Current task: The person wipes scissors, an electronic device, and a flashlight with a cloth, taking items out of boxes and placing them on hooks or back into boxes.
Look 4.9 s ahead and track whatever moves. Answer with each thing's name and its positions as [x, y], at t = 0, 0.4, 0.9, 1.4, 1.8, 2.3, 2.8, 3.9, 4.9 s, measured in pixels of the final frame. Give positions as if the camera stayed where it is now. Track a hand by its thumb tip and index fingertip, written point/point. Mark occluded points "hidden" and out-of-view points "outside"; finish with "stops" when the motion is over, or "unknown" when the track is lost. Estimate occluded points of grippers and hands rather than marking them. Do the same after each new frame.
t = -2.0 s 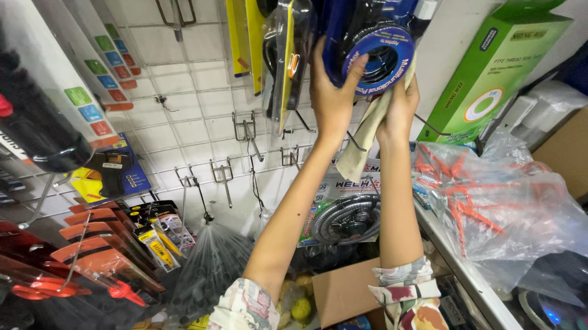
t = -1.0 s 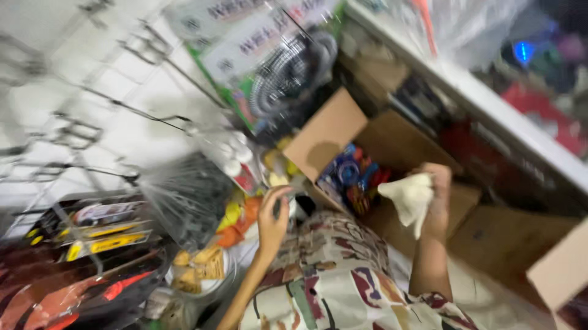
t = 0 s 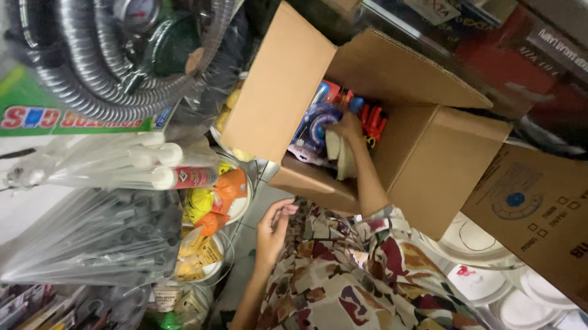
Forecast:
pale yellow cloth: [342, 154] [372, 182] [335, 275] outside [236, 301] [276, 315] [249, 284] outside outside
blue Sheng Wei power connector pack: [315, 133] [348, 153] [318, 250] outside outside outside outside outside outside
left hand: [287, 210]/[292, 202] [295, 225]/[296, 210] [320, 301]/[290, 253] outside/[166, 325] [218, 318]/[205, 308] outside outside outside outside
right hand: [323, 126]/[337, 108] [368, 156]/[384, 141] [349, 227]/[337, 225] outside [270, 303]/[258, 321] outside/[296, 274] [265, 272]/[247, 255] outside/[221, 314] outside

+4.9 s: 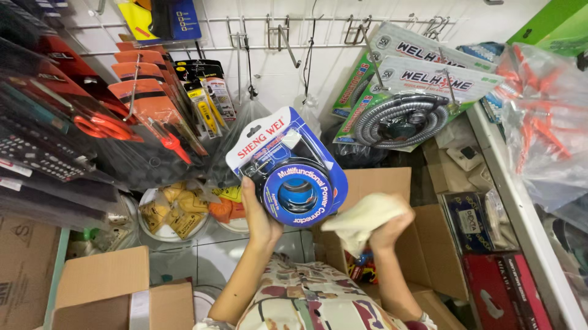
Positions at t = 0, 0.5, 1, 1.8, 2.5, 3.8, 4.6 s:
pale yellow cloth: [365, 220] [357, 179] [306, 186] [383, 175] [442, 165] outside outside
blue Sheng Wei power connector pack: [288, 171] [303, 177] [319, 162] [311, 185] [374, 177] outside outside
left hand: [246, 179]/[258, 165] [258, 181]/[275, 169] [296, 188]/[297, 175] [265, 170]/[287, 169] [332, 154]/[337, 172] outside outside
right hand: [404, 205]/[383, 194] [360, 183]/[350, 168] [294, 202]/[296, 176] [392, 171]/[392, 157] [452, 179]/[451, 155] outside outside

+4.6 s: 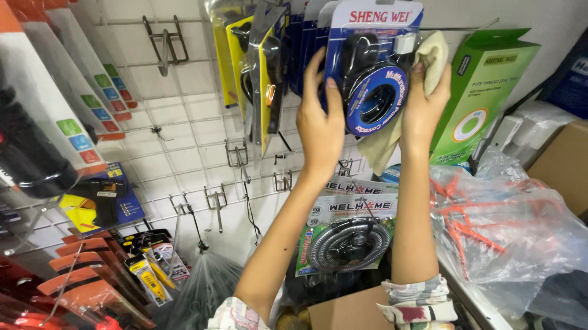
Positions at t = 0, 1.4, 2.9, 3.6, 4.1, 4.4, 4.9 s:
pale yellow cloth: [404, 105] outside outside outside outside outside outside
left hand: [331, 80]/[319, 52] outside outside [316, 326]/outside outside outside outside
right hand: [418, 64]/[425, 57] outside outside outside outside outside outside

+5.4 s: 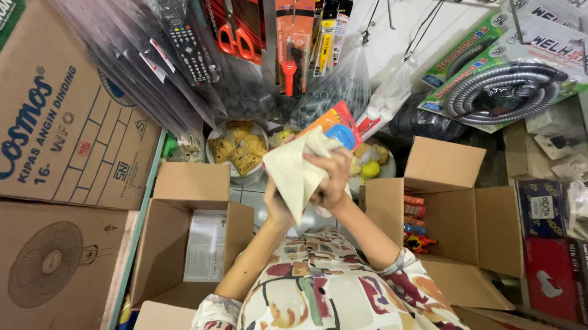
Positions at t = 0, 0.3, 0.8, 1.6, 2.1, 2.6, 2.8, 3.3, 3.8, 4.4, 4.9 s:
pale yellow cloth: [299, 168] [379, 135] [387, 144] [378, 108] [366, 131] [451, 132] [439, 80] [351, 144] [322, 87] outside outside
blue LED flashlight on orange card: [314, 147] [306, 170] [335, 164] [403, 108] [399, 99] [395, 105] [397, 99] [355, 90] [336, 61] outside outside
left hand: [271, 166]/[290, 139] [250, 167]/[283, 145] [283, 176]/[307, 176] [331, 138]/[344, 147] [334, 131]/[350, 126] [306, 141]/[330, 131] [315, 140]/[338, 139] [301, 153]/[302, 123] [262, 125]/[273, 99] outside outside
right hand: [303, 189]/[313, 173] [345, 156]/[360, 135] [432, 132]/[412, 122] [373, 142]/[365, 132] [340, 162]/[341, 152] [486, 145]/[485, 118] [426, 110]/[440, 86] [361, 147]/[354, 134] [381, 59]/[358, 41] unknown

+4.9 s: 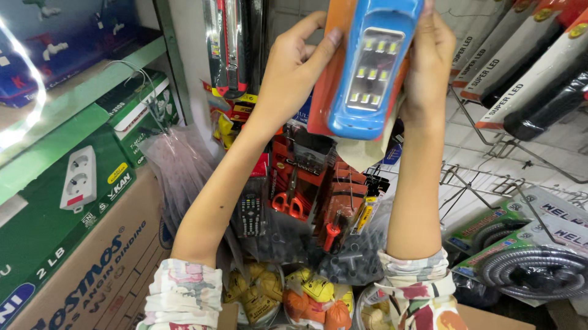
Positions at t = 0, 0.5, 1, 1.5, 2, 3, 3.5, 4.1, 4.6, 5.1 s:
pale yellow cloth: [366, 151] [375, 131] [372, 125] [407, 144] [449, 167] [419, 104] [414, 106] [493, 124] outside outside
blue LED flashlight on orange card: [369, 57] [355, 45] [355, 50] [374, 85] [452, 96] [404, 64] [401, 61] [411, 78] hidden hidden
left hand: [336, 39]/[342, 20] [328, 21]/outside [329, 20]/[328, 15] [336, 44]/[333, 16] [418, 67]/[412, 21] unknown
right hand: [432, 8]/[396, 27] [402, 2]/[383, 14] [403, 5]/[387, 16] [451, 29]/[431, 54] [517, 50]/[482, 76] [449, 36]/[448, 38] [447, 36]/[464, 33] [511, 126]/[537, 124] outside outside

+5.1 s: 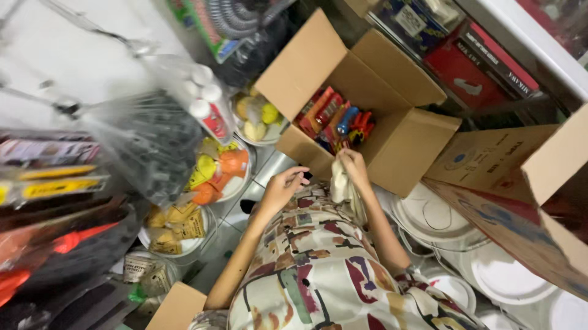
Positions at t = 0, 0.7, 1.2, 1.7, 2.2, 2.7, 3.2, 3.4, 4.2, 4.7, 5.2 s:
pale yellow cloth: [344, 186] [352, 144] [340, 135] [361, 124] [342, 170] [243, 129] [319, 129] [255, 159] [263, 131] [261, 155] [297, 191]
blue LED flashlight on orange card: [345, 121] [345, 121] [340, 106] [349, 103] [295, 137] [277, 157] [263, 148] [266, 132] [229, 127] [225, 157] [244, 146]
left hand: [301, 177]/[307, 171] [310, 152]/[312, 147] [313, 145]/[313, 138] [318, 146]/[311, 131] [296, 154]/[298, 132] [238, 162]/[245, 150] [219, 175]/[229, 159] [240, 171]/[239, 156] [217, 183]/[221, 168] [189, 208]/[196, 187] [192, 203]/[197, 190]
right hand: [340, 156]/[338, 162] [318, 127]/[331, 126] [332, 112]/[338, 116] [368, 94]/[371, 105] [329, 120]/[339, 133] [256, 173]/[233, 153] [349, 104]/[339, 129] [267, 188]/[256, 183] [261, 143]/[254, 130] [282, 182]/[267, 172] [296, 129]/[285, 120]

